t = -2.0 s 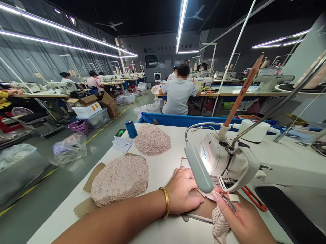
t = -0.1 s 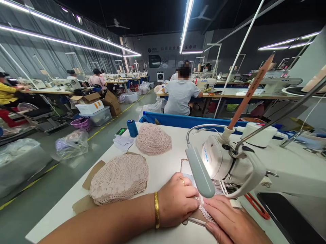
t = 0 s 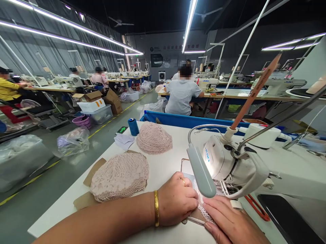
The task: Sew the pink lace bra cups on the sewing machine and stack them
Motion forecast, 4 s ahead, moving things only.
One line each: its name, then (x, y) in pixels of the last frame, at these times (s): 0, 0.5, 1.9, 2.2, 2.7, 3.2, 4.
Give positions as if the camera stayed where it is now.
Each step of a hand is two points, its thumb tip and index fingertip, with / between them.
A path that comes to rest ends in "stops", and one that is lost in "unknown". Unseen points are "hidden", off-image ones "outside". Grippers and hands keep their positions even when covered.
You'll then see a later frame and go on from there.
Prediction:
pink lace bra cup: (204, 208) (203, 203) (199, 190) (198, 203) (194, 189) (192, 184) (183, 172)
left hand: (195, 208)/(190, 208) (195, 200)/(190, 200) (193, 187)/(186, 181) (199, 233)/(190, 215) (198, 221)/(190, 213) (197, 217)/(190, 208) (196, 207)/(193, 207)
right hand: (210, 218)/(203, 205) (209, 213)/(198, 199) (214, 212)/(204, 195) (212, 212)/(198, 201) (218, 214)/(205, 209) (218, 212)/(202, 202) (218, 211)/(202, 199)

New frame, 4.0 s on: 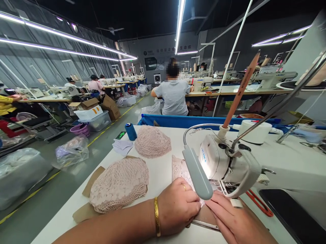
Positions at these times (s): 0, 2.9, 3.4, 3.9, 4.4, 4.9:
pink lace bra cup: (120, 184) (120, 184) (149, 207) outside (198, 238) (202, 234)
left hand: (198, 209)/(195, 210) (136, 179)/(132, 174) unknown

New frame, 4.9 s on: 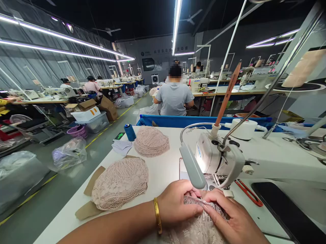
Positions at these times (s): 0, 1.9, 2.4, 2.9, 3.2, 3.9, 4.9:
pink lace bra cup: (199, 224) (204, 228) (203, 228) (199, 235) (202, 229) (202, 222) (203, 216)
left hand: (203, 211)/(197, 202) (209, 222)/(203, 221) (208, 222)/(201, 224) (210, 236)/(193, 228) (200, 202)/(199, 201) (201, 207)/(195, 207) (201, 202)/(196, 199)

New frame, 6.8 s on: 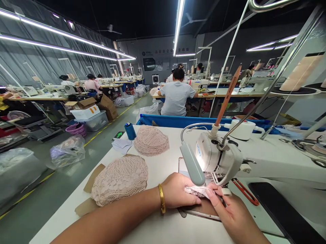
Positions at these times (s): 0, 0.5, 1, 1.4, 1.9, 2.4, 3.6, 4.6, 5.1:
pink lace bra cup: (199, 192) (201, 202) (200, 198) (201, 196) (201, 189) (200, 192) (199, 194) (194, 186) (189, 172)
left hand: (199, 202)/(192, 199) (193, 215)/(189, 218) (194, 203)/(189, 208) (193, 197)/(189, 200) (193, 188)/(195, 194) (201, 198)/(198, 198) (197, 206)/(191, 207) (193, 197)/(190, 198) (193, 192)/(191, 192)
right hand: (206, 192)/(205, 202) (208, 212)/(214, 225) (210, 205)/(209, 212) (207, 206)/(200, 194) (208, 190)/(203, 185) (210, 194)/(203, 193) (215, 208)/(201, 204) (212, 201)/(201, 197) (209, 197)/(201, 184)

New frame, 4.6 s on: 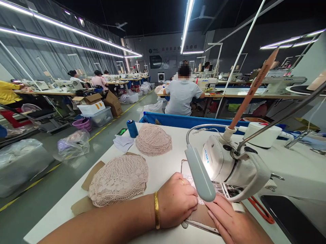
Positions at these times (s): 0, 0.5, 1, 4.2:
pink lace bra cup: (198, 193) (192, 177) (192, 186) (200, 200)
left hand: (196, 206)/(192, 206) (196, 200)/(194, 200) (200, 210)/(187, 191) (196, 206)/(193, 206)
right hand: (217, 212)/(205, 206) (214, 207)/(205, 191) (219, 201)/(211, 197) (225, 218)/(205, 207)

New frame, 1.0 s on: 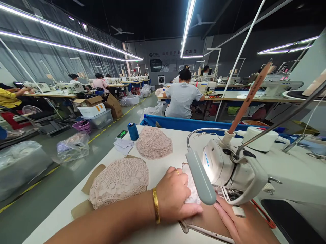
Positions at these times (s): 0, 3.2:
pink lace bra cup: (193, 190) (201, 203)
left hand: (201, 214)/(188, 195) (197, 210)/(194, 210)
right hand: (220, 205)/(212, 201) (226, 222)/(206, 211)

